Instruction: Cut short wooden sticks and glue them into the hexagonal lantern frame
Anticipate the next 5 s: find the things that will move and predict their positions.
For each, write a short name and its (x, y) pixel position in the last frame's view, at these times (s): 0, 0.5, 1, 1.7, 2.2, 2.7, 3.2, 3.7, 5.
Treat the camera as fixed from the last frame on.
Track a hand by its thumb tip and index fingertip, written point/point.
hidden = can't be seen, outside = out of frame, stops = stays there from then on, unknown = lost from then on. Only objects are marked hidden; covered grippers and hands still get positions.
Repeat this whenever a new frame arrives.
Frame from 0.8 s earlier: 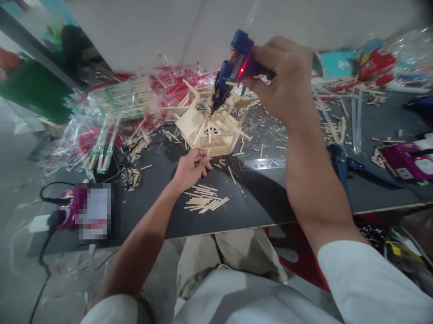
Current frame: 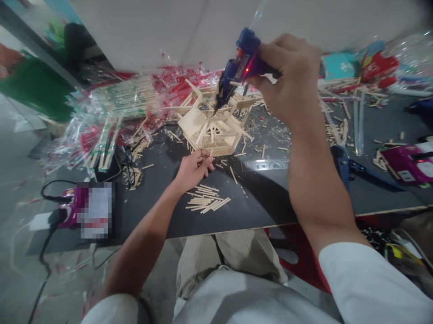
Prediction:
blue hot glue gun: (241, 65) (308, 61) (275, 131) (283, 132) stops
short wooden stick: hidden (207, 161) (209, 163) (207, 161) (185, 145) (200, 139) stops
left hand: (212, 158)/(208, 161) (216, 161)/(214, 166) (220, 161)/(217, 167) (217, 166)/(211, 172) (191, 144)/(187, 144) (201, 151)/(201, 149) stops
right hand: (243, 79)/(240, 59) (304, 85)/(310, 66) (273, 117)/(274, 120) (210, 177)/(206, 168) (216, 150)/(208, 128) (211, 144)/(205, 122) (210, 145)/(205, 131) (209, 146)/(206, 133) (209, 144)/(204, 135)

